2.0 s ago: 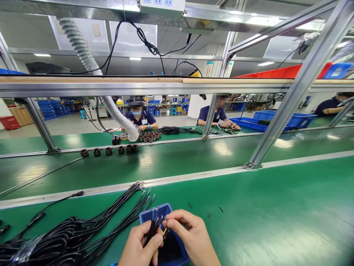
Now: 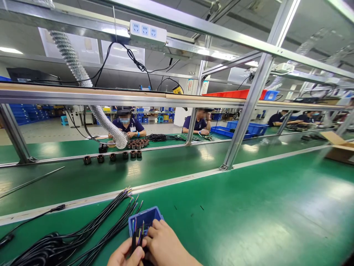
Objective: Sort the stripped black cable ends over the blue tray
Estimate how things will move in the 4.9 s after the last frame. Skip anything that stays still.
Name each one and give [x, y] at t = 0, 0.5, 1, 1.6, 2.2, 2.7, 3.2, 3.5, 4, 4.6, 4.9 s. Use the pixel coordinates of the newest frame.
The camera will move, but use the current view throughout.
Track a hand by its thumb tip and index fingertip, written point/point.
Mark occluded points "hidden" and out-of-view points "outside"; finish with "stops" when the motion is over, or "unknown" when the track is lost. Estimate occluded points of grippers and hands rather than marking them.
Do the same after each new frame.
bunch of black cables with stripped ends: [136, 241] [140, 228] [141, 229] [137, 229] [137, 229] [138, 229] [137, 227] [136, 228] [138, 227] [140, 230] [140, 230]
right hand: [145, 254]/[147, 249] [149, 233]/[145, 236] [149, 227]/[146, 222] [157, 221]/[157, 216] [155, 222]/[153, 219] [156, 219]/[157, 221] [154, 217]/[154, 219] [157, 214]/[158, 215] [155, 217]/[153, 219] stops

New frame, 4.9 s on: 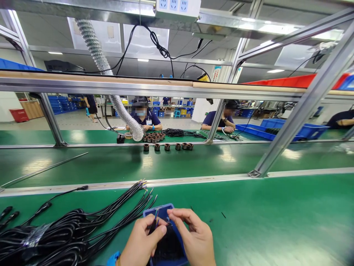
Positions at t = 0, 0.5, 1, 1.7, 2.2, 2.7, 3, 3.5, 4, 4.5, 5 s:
left hand: [170, 223]/[166, 229] [168, 223]/[166, 228] [166, 222]/[161, 226] [163, 223]/[164, 228] [167, 228]/[162, 233] [167, 226]/[162, 231] [167, 225]/[161, 230] [166, 224]/[161, 231] [165, 226]/[160, 233] [164, 228]/[160, 233] [162, 225]/[160, 232]
right hand: [172, 215]/[170, 215] [168, 216]/[167, 218] [166, 226]/[164, 224] outside [160, 233]/[162, 240] [172, 220]/[168, 228] [174, 219]/[167, 223] [165, 226]/[161, 232] [169, 218]/[166, 220] [170, 219]/[166, 224] [170, 219]/[167, 226]

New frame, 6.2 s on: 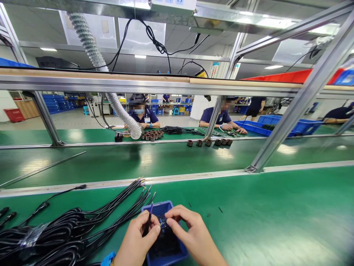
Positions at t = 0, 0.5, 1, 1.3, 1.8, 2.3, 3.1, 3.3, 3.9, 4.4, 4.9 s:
bunch of black cables with stripped ends: [149, 225] [149, 225] [150, 225] [150, 225] [150, 225] [151, 226] [150, 225] [151, 227] [153, 222] stops
left hand: [161, 225]/[158, 230] [161, 226]/[159, 232] [164, 224]/[159, 230] [164, 226]/[159, 231] [163, 227]/[159, 232] [164, 228]/[160, 234] [159, 229]/[158, 226] [161, 234]/[153, 228] unknown
right hand: [169, 219]/[164, 220] [169, 220]/[165, 221] [169, 214]/[165, 215] [168, 217]/[163, 217] [171, 211]/[164, 209] [171, 222]/[164, 212] [163, 227]/[160, 219] [164, 228]/[162, 231] outside [155, 232]/[158, 232] [165, 212]/[164, 221]

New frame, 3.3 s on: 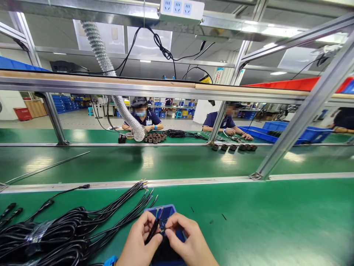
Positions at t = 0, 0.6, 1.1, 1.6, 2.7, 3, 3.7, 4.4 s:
bunch of black cables with stripped ends: [154, 229] [156, 225] [157, 222] [159, 224] [160, 228] [159, 226] stops
right hand: [167, 231]/[165, 234] outside [157, 236]/[160, 235] [168, 215]/[167, 224] [173, 217]/[171, 222] [173, 218]/[170, 223] [171, 216]/[167, 222] [170, 223]/[161, 222]

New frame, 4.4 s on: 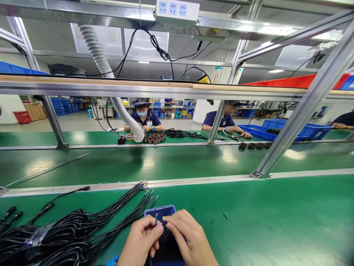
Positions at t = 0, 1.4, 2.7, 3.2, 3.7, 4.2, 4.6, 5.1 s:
right hand: [170, 223]/[161, 222] [162, 228]/[161, 233] [168, 220]/[164, 226] [165, 221]/[161, 225] [163, 226]/[160, 229] [169, 218]/[168, 227] [168, 220]/[167, 229] [171, 221]/[165, 220]

